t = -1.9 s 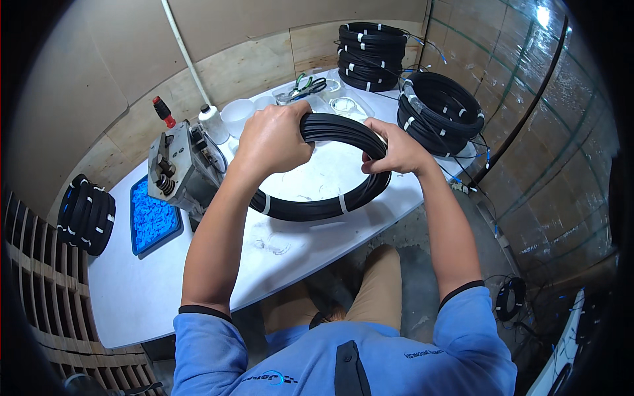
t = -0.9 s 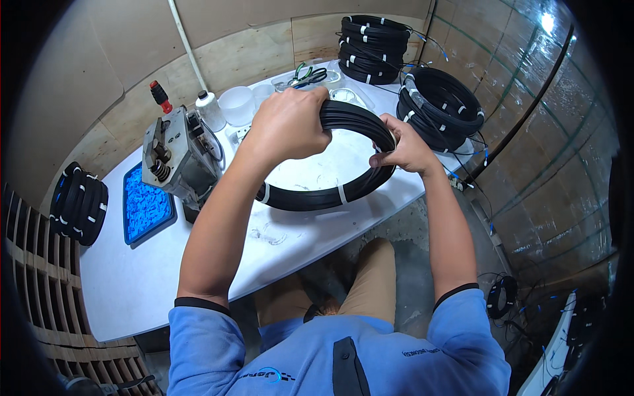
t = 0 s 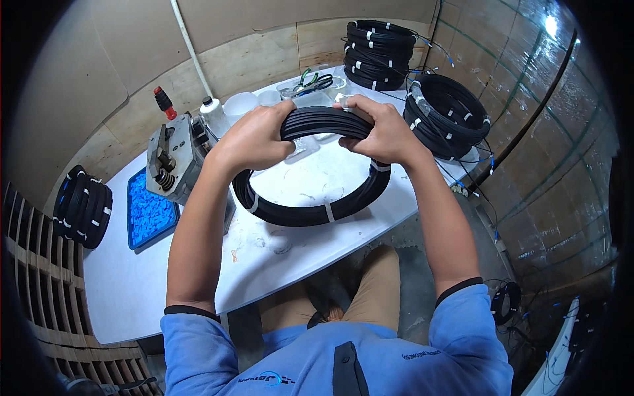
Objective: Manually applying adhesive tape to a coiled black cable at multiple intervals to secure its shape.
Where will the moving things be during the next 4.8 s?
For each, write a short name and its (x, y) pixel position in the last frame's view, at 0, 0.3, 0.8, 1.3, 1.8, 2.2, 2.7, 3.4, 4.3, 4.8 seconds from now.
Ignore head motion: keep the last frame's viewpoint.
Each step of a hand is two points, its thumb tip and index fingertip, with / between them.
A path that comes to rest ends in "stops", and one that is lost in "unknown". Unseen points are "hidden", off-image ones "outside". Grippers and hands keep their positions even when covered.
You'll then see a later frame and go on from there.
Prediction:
coiled black cable with white tape bands: (312, 166) (311, 166) (313, 163) (313, 162) (314, 162) (314, 166) (320, 173) (321, 174) (326, 170) (326, 170)
roll of white adhesive tape: (346, 103) (348, 99) hidden hidden hidden (363, 97) (348, 103) (358, 109) (360, 110) (351, 101)
left hand: (283, 143)/(287, 124) (282, 138)/(289, 111) (291, 131)/(299, 110) (305, 125)/(297, 112) (298, 126)/(296, 109) (319, 129)/(299, 110) (319, 117)/(309, 108) (316, 119)/(311, 109) (330, 146)/(312, 102) (331, 146)/(310, 99)
right hand: (345, 144)/(340, 112) (343, 137)/(332, 108) (337, 138)/(334, 111) (329, 125)/(340, 105) (342, 131)/(343, 103) (367, 105)/(358, 77) (358, 119)/(339, 61) (358, 111)/(355, 103) (337, 81)/(351, 81) (326, 73)/(341, 73)

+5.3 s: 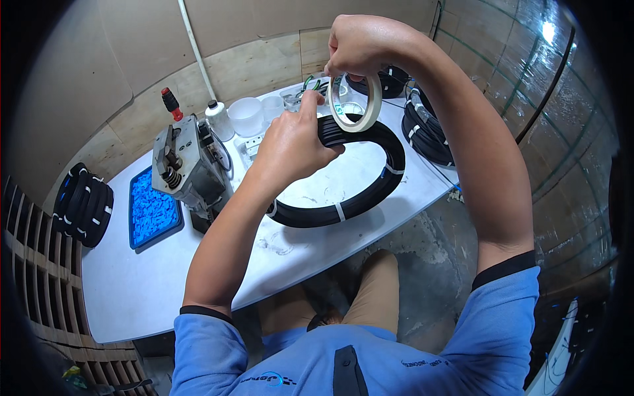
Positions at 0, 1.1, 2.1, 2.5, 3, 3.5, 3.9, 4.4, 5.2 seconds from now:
coiled black cable with white tape bands: (331, 171) (330, 172) (331, 173) (314, 168) (332, 173) (332, 173) (333, 175) (334, 174) (342, 175)
roll of white adhesive tape: (355, 99) (359, 135) (365, 150) (380, 173) (356, 128) (362, 138) (358, 181) (346, 198) (351, 181)
left hand: (337, 151)/(317, 105) (332, 148)/(323, 112) (337, 148)/(330, 112) (315, 138)/(296, 118) (333, 149)/(320, 110) (333, 145)/(327, 120) (332, 149)/(326, 126) (333, 154)/(329, 133) (342, 158)/(338, 136)
right hand: (335, 75)/(347, 75) (334, 108)/(349, 95) (351, 116)/(356, 116) (379, 149)/(379, 134) (343, 90)/(352, 91) (352, 98)/(359, 99) (354, 172)/(362, 170) (346, 165)/(341, 175) (346, 160)/(342, 161)

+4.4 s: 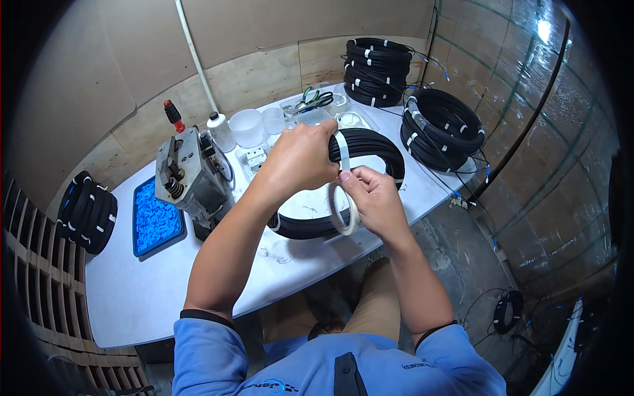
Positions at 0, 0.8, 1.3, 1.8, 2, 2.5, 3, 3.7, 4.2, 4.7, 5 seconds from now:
coiled black cable with white tape bands: (331, 183) (338, 184) (342, 186) (348, 190) (345, 190) (347, 190) (345, 190) (343, 186) (339, 183) stops
roll of white adhesive tape: (343, 207) (348, 189) (351, 180) (353, 185) (354, 188) (356, 194) (356, 120) (359, 102) (350, 200) (355, 209) (360, 203)
left hand: (329, 164)/(325, 143) (338, 167)/(334, 146) (340, 171)/(331, 154) (345, 174)/(343, 154) (343, 174)/(340, 154) (345, 169)/(345, 154) (342, 171)/(336, 154) (335, 164)/(331, 150) (333, 159)/(336, 141) stops
right hand: (342, 174)/(338, 184) (343, 170)/(340, 170) (356, 194)/(372, 181) (352, 142)/(337, 141) (351, 143)/(335, 138) (351, 161)/(332, 153) (359, 118)/(352, 102) (356, 113)/(365, 87) (337, 256)/(354, 217) (367, 184)/(356, 188) (354, 181)/(349, 176)

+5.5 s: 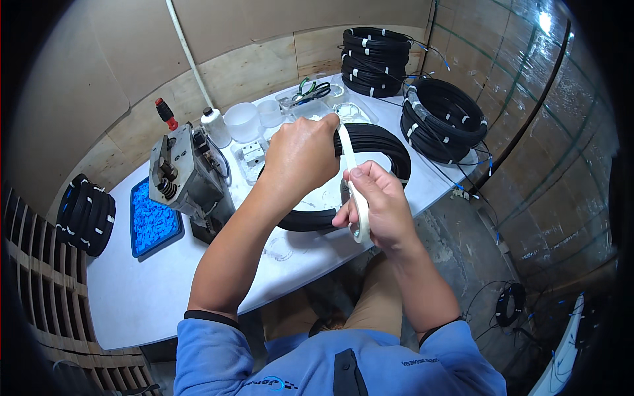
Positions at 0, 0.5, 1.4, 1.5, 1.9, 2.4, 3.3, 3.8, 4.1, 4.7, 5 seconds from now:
coiled black cable with white tape bands: (334, 177) (337, 179) (338, 177) (334, 174) (332, 172) (335, 176) (339, 185) (339, 196) (341, 189) (329, 174) (334, 169)
roll of white adhesive tape: (356, 208) (356, 199) (369, 199) (382, 195) (374, 169) (358, 177) (371, 106) (346, 109) stops
left hand: (328, 153)/(326, 134) (335, 158)/(330, 139) (356, 165)/(332, 140) (358, 157)/(328, 134) (355, 160)/(325, 127) (352, 168)/(330, 135) (322, 195)/(320, 167) (321, 208)/(317, 176) (319, 201)/(320, 170) (326, 164)/(313, 144) (317, 149)/(306, 126)
right hand: (351, 167)/(344, 178) (347, 159)/(344, 177) (358, 181)/(362, 180) (370, 184)/(378, 169) (381, 181)/(409, 136) (386, 154)/(375, 130) (359, 121)/(362, 103) (344, 118)/(338, 112) (368, 104)/(363, 100) (369, 163)/(362, 133) (369, 149)/(366, 125)

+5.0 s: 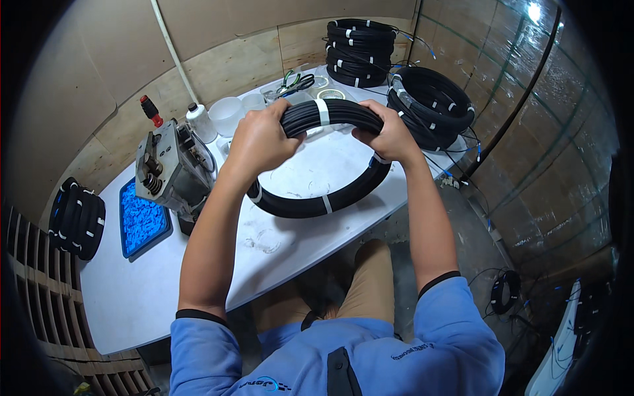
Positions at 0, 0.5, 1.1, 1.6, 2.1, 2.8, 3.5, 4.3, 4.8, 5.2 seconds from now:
coiled black cable with white tape bands: (318, 158) (318, 157) (315, 155) (311, 154) (314, 156) (312, 158) (282, 182) (301, 171) (305, 160) (300, 162)
left hand: (300, 139)/(288, 117) (302, 129)/(289, 112) (297, 125)/(283, 110) (289, 123)/(277, 107) (290, 127)/(278, 109) (293, 130)/(275, 115) (278, 173)/(250, 122) (258, 155)/(246, 144) (268, 191)/(264, 187) (262, 185)/(258, 183)
right hand: (353, 138)/(350, 114) (356, 142)/(353, 108) (347, 131)/(348, 104) (343, 133)/(345, 104) (344, 133)/(345, 106) (346, 134)/(345, 105) (292, 214)/(292, 178) (346, 152)/(352, 134) (351, 175)/(353, 165) (345, 164)/(343, 161)

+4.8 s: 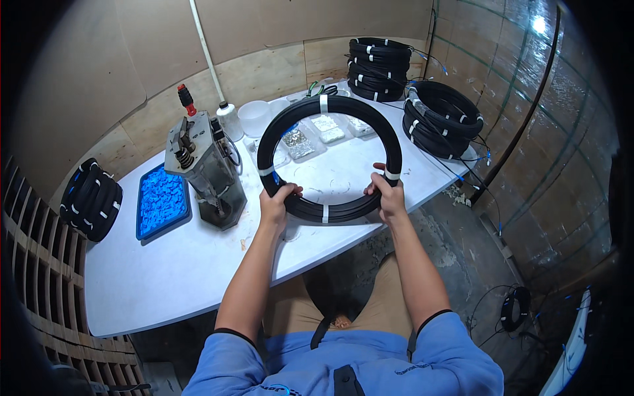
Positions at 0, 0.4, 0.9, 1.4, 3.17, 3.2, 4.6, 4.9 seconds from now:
coiled black cable with white tape bands: (330, 158) (324, 162) (319, 165) (315, 160) (325, 171) (325, 171) (333, 167) (326, 172)
left hand: (293, 186)/(288, 183) (287, 181)/(283, 179) (279, 182)/(278, 181) (275, 184)/(269, 177) (281, 182)/(278, 179) (280, 183)/(277, 179) (285, 174)/(287, 174) (281, 178)/(278, 173)
right hand: (372, 174)/(374, 166) (365, 166)/(364, 164) (376, 164)/(361, 160) (364, 170)/(358, 162) (371, 183)/(372, 170) (371, 183)/(372, 169) (378, 175)/(381, 170) (384, 182)/(374, 175)

